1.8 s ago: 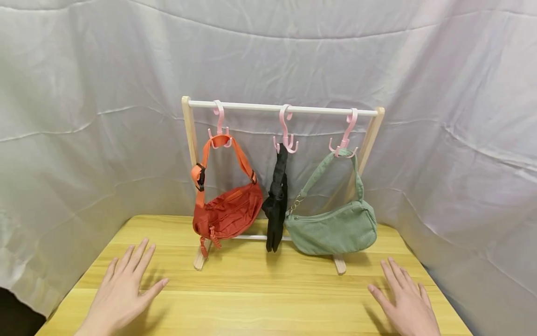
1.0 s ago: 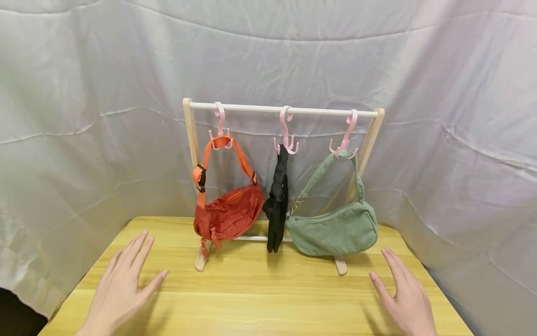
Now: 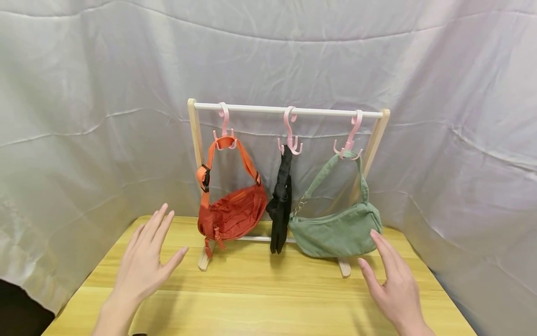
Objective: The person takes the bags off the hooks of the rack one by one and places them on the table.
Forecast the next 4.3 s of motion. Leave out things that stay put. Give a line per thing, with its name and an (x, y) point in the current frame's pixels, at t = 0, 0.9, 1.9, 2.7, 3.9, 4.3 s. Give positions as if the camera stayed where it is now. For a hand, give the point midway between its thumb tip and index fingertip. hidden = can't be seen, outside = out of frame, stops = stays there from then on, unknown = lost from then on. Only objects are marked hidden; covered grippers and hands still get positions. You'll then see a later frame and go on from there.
left hand: (183, 230) (191, 213) (205, 197) (222, 181) (232, 140) (232, 128)
right hand: (368, 248) (338, 232) (312, 213) (289, 205) (263, 176) (258, 167)

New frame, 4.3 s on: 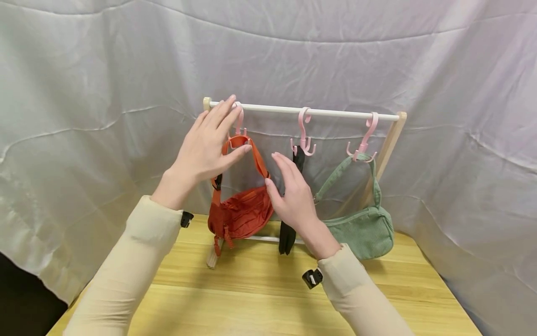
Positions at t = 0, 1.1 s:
left hand: (246, 127) (241, 111)
right hand: (271, 167) (258, 148)

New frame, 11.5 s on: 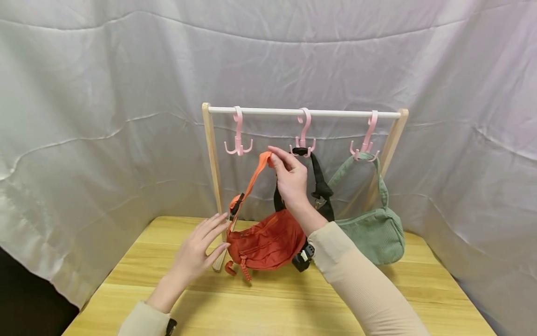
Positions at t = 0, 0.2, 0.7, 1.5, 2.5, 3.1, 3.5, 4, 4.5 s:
red-orange waist bag: (267, 242) (267, 243) (268, 245) (255, 246) (244, 250) (244, 255) (242, 257) (240, 253) (239, 250)
left hand: (231, 234) (232, 235) (234, 237) (218, 234) (201, 218) (201, 215) (202, 214) (199, 212) (195, 208)
right hand: (272, 151) (272, 152) (274, 154) (279, 159) (282, 185) (286, 208) (287, 222) (295, 228) (299, 238)

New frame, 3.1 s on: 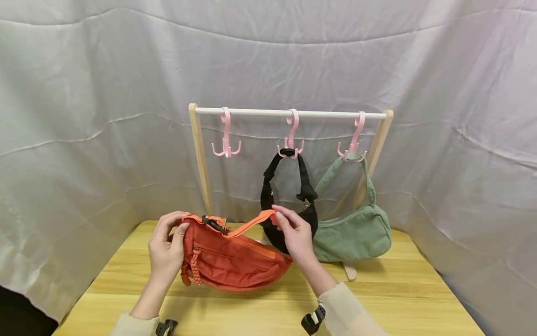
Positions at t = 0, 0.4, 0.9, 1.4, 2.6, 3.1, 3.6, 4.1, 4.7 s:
red-orange waist bag: (234, 259) (232, 260) (231, 256) (230, 253) (230, 259) (223, 263) (211, 269) (197, 277) (180, 290)
left hand: (189, 219) (189, 217) (187, 215) (183, 212) (177, 215) (170, 220) (156, 229) (145, 241) (131, 251)
right hand: (276, 210) (277, 224) (285, 229) (290, 239) (285, 251) (279, 251) (263, 253) (249, 259) (230, 271)

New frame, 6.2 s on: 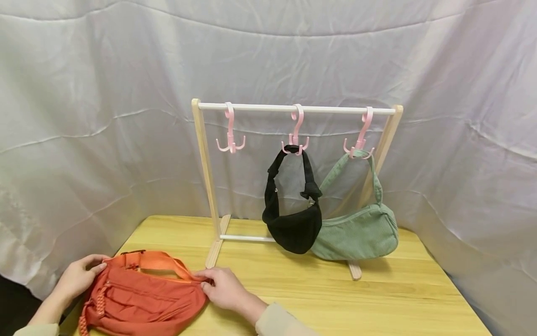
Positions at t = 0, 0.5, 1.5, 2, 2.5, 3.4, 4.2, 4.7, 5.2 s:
left hand: (109, 260) (108, 263) (111, 257) (118, 253) (133, 249) (169, 254) (205, 253) (233, 242) (251, 226)
right hand: (198, 279) (194, 283) (193, 282) (195, 275) (205, 267) (236, 259) (275, 253) (298, 247) (315, 239)

